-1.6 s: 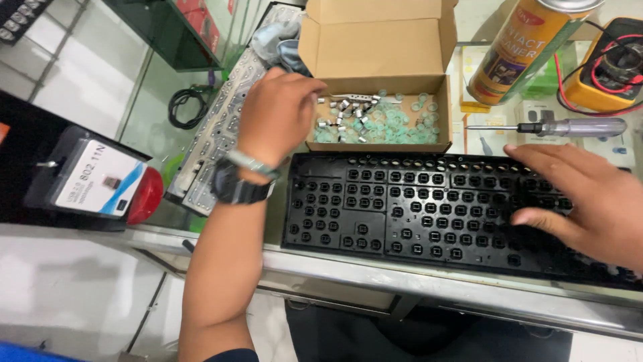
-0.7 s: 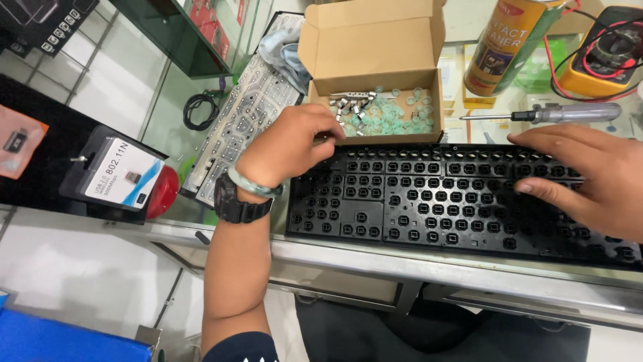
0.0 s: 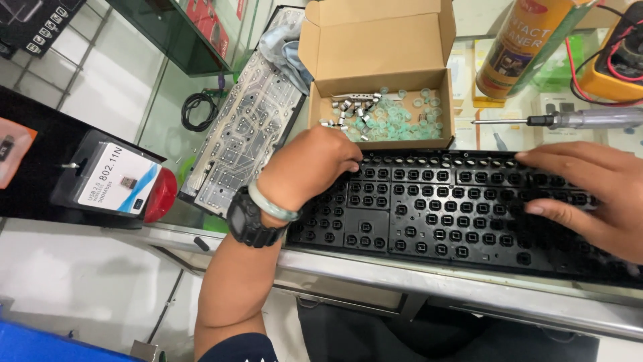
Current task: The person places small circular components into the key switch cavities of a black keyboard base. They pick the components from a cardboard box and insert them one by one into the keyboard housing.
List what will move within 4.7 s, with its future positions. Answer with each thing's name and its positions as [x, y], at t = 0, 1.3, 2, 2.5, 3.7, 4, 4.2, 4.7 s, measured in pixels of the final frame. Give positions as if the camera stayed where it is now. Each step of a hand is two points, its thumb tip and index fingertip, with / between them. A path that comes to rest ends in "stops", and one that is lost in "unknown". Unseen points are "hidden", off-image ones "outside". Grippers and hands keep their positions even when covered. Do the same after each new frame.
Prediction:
left hand: [355, 164]/[351, 169] [341, 159]/[356, 160] [329, 110]/[341, 99] [319, 108]/[333, 114] [324, 124]/[342, 117] [335, 119]/[338, 127] [338, 124]/[334, 126] [344, 97]/[340, 93]
right hand: [532, 209]/[522, 157] [533, 218]/[517, 164] [542, 205]/[530, 153] [541, 198]/[530, 153] [551, 192]/[539, 152] [556, 191]/[544, 150] [555, 190]/[545, 150] [559, 183]/[548, 143]

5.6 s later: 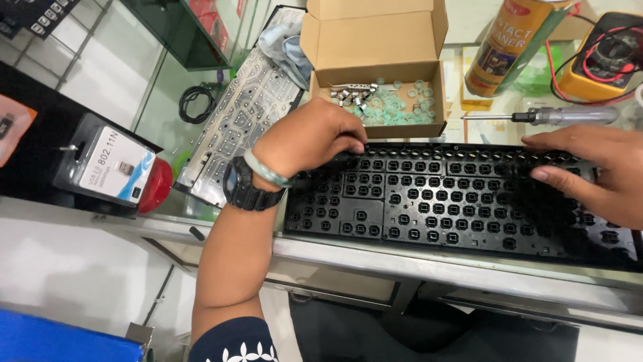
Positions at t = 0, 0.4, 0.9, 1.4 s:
right hand: [537, 173]/[529, 141] [497, 239]/[482, 153] [496, 262]/[473, 165] [499, 262]/[477, 164]

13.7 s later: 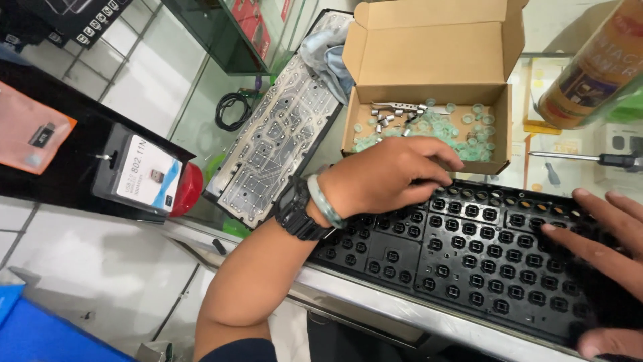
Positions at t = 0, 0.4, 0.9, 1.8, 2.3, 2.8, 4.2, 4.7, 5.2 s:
left hand: [436, 189]/[450, 186] [436, 195]/[445, 190] [432, 190]/[433, 192] [392, 127]/[407, 114] [393, 129]/[412, 126] [400, 132]/[410, 128] [343, 143]/[353, 115] [362, 95]/[365, 62] [366, 107]/[351, 62]
right hand: [585, 351]/[555, 227] [557, 344]/[538, 227] [553, 345]/[537, 228] [551, 342]/[533, 228] [550, 339]/[534, 227] [557, 337]/[541, 225] [458, 189]/[453, 190] [461, 187]/[461, 186] [462, 190]/[460, 195]

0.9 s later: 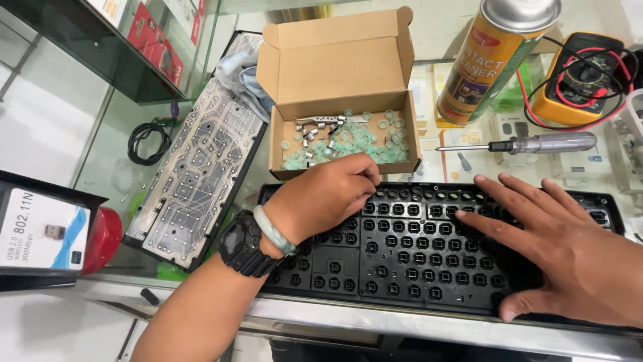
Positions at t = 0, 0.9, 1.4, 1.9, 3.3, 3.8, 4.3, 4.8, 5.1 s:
left hand: [366, 193]/[368, 196] [315, 140]/[326, 126] [321, 140]/[338, 135] [328, 142]/[338, 137] [265, 163]/[271, 134] [282, 112]/[279, 80] [290, 122]/[267, 80] [284, 134]/[282, 96] [283, 141]/[284, 96]
right hand: [493, 316]/[460, 213] [490, 314]/[456, 214] [489, 311]/[457, 212] [494, 307]/[462, 209] [385, 191]/[380, 193] [390, 186]/[390, 186] [392, 189]/[391, 195] [389, 168]/[381, 166] [339, 124]/[338, 124]

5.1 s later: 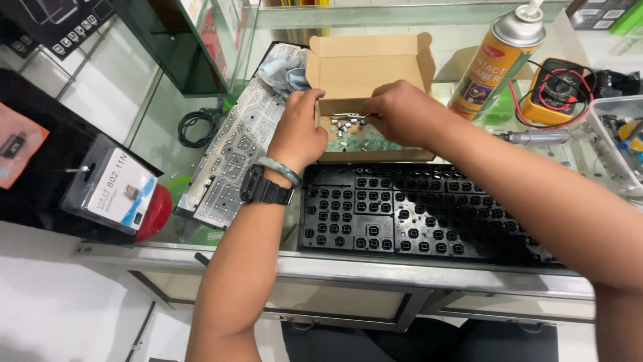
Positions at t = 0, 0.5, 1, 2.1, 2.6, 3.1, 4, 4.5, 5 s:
small silver button: hidden [350, 118] [423, 158] [416, 170] hidden hidden hidden hidden hidden
small silver button: hidden hidden hidden hidden hidden hidden [430, 145] [430, 168] [428, 169]
left hand: [320, 132]/[323, 95] [322, 126]/[315, 90] [320, 127]/[317, 98] [318, 125]/[314, 97] [320, 125]/[312, 91] [320, 112]/[302, 85] [319, 116]/[317, 92] [325, 128]/[312, 96] [321, 127]/[309, 96]
right hand: [369, 120]/[369, 119] [360, 124]/[357, 122] [426, 159]/[420, 157] [426, 170]/[423, 174] [436, 151]/[429, 149] [357, 119]/[357, 123] [431, 147]/[432, 148] [437, 169]/[437, 168] [436, 169]/[437, 171]

